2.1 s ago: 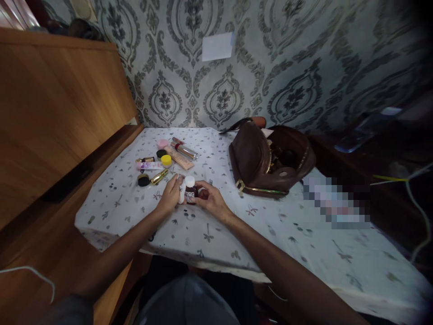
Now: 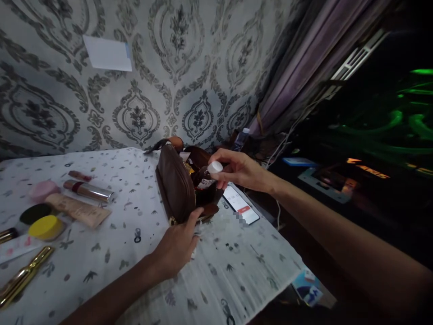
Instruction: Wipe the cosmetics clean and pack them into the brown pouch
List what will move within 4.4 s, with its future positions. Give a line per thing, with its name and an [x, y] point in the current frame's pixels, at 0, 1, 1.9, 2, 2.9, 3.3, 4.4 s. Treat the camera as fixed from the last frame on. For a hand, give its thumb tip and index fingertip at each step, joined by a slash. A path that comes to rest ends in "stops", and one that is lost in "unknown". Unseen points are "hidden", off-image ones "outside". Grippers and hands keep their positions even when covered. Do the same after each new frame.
dark bottle with white cap: [210, 173] hidden hidden hidden [209, 190] stops
right hand: [211, 178]/[212, 168] [210, 193]/[208, 200] [207, 189]/[204, 191] [207, 191]/[204, 193] [215, 205]/[206, 202] [198, 200]/[213, 188] [224, 209]/[232, 192]

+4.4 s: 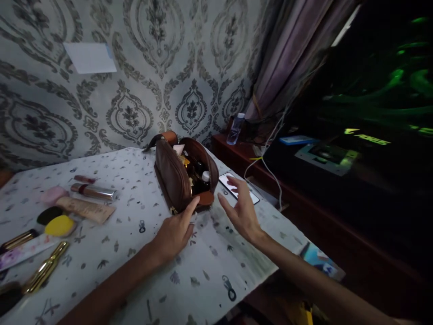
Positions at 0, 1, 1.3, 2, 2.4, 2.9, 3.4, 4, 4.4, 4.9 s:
white wipe: hidden hidden hidden outside outside outside [21, 252] [71, 230] [100, 218] [89, 235]
pink and white floral tube: [27, 251] [27, 251] [42, 239] outside [56, 263] [35, 287] stops
small red lip gloss: [85, 179] [85, 179] [85, 179] [85, 179] [85, 179] [85, 179] [85, 179] [94, 172] [107, 198] [114, 228]
left hand: [192, 223]/[198, 196] [21, 268]/[44, 249] outside outside [22, 293]/[40, 275] outside [36, 180]/[39, 185] [95, 170]/[94, 166] [103, 199]/[109, 188] [78, 224]/[86, 219]
right hand: [218, 194]/[225, 177] [106, 270]/[96, 274] [106, 275]/[97, 280] [103, 277]/[94, 281] [103, 279]/[96, 282] [102, 279]/[95, 282] [104, 281]/[95, 288] [111, 283]/[98, 290] [110, 243]/[116, 228] [106, 242]/[112, 232]

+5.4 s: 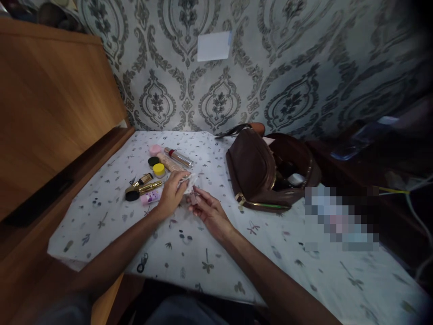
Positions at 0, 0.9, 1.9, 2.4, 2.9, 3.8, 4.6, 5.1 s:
white wipe: [189, 185] [194, 194] [194, 198] [192, 192] [191, 198] [193, 203] [192, 193] [192, 196]
small red lip gloss: [193, 197] [193, 185] [197, 186] [195, 196] [199, 186] [200, 186] [195, 202] [197, 194]
left hand: [185, 181]/[191, 175] [194, 190]/[199, 190] [193, 192]/[200, 191] [189, 188]/[196, 184] [194, 191]/[200, 190] [196, 195]/[203, 195] [189, 188]/[196, 186] [194, 191]/[195, 193]

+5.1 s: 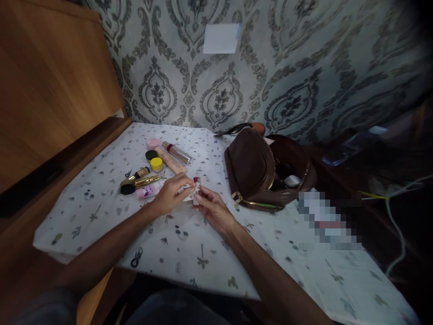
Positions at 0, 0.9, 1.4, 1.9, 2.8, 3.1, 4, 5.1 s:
white wipe: [191, 192] [183, 187] [182, 191] [189, 196] [204, 205] [210, 208] hidden hidden
small red lip gloss: [196, 190] [194, 192] [194, 194] [204, 186] [215, 186] [256, 184] [355, 199] [352, 182]
left hand: [194, 187]/[195, 190] [189, 179]/[190, 180] [190, 179]/[188, 185] [195, 186]/[194, 191] unknown
right hand: [194, 196]/[191, 188] [195, 197]/[194, 183] [190, 202]/[189, 187] [198, 191]/[204, 189] [209, 190]/[211, 187] [254, 189]/[250, 187] [336, 202]/[346, 196] [355, 189]/[359, 181]

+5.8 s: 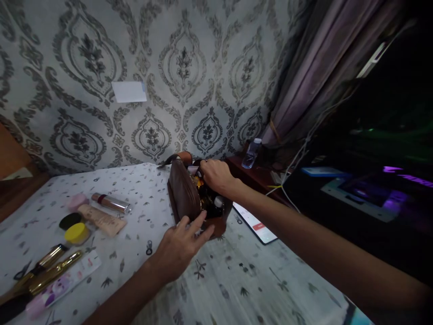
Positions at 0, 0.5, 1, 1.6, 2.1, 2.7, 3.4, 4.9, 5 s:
gold makeup brush: [44, 279] [44, 279] [44, 279] [44, 279] [44, 279] [44, 279] [33, 288] [29, 284] [29, 284]
left hand: [188, 235]/[210, 225] [187, 235]/[210, 225] [186, 235]/[211, 224] [144, 250]/[156, 237] outside/[19, 246] [2, 267]/[18, 256] [6, 265]/[24, 257] outside outside
right hand: [205, 169]/[203, 168] [205, 167]/[203, 168] [198, 168]/[194, 167] [167, 194]/[161, 192] [120, 248]/[111, 247] [61, 269]/[56, 261] [48, 277]/[48, 273] [68, 238]/[74, 218] [64, 240]/[72, 222]

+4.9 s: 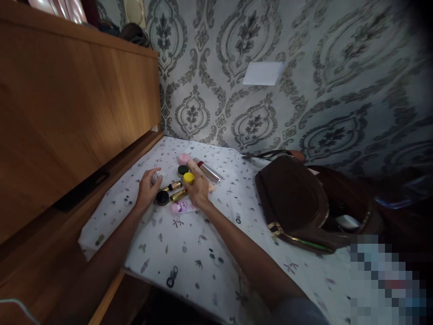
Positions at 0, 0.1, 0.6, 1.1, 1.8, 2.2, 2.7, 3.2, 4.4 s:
white wipe: [155, 178] [160, 177] [181, 187] [194, 196] [212, 210] [215, 213] [205, 212] [217, 211] [219, 213]
small jar with yellow lid: [189, 179] [191, 179] [211, 215] [215, 218] [217, 215] [217, 218] [215, 211] [220, 210] [223, 209]
left hand: [160, 176]/[161, 169] [162, 178]/[162, 168] [184, 188]/[182, 180] [221, 211]/[222, 215] [213, 208]/[215, 206] [217, 216]/[221, 210] [214, 206]/[215, 203] [215, 214]/[224, 201] [218, 215]/[225, 211]
right hand: [186, 181]/[190, 170] [186, 182]/[191, 172] [205, 221]/[209, 204] [206, 224]/[220, 195] [212, 222]/[222, 204] [213, 222]/[215, 214] [217, 217]/[216, 207] [220, 214]/[221, 207] [225, 213]/[228, 212]

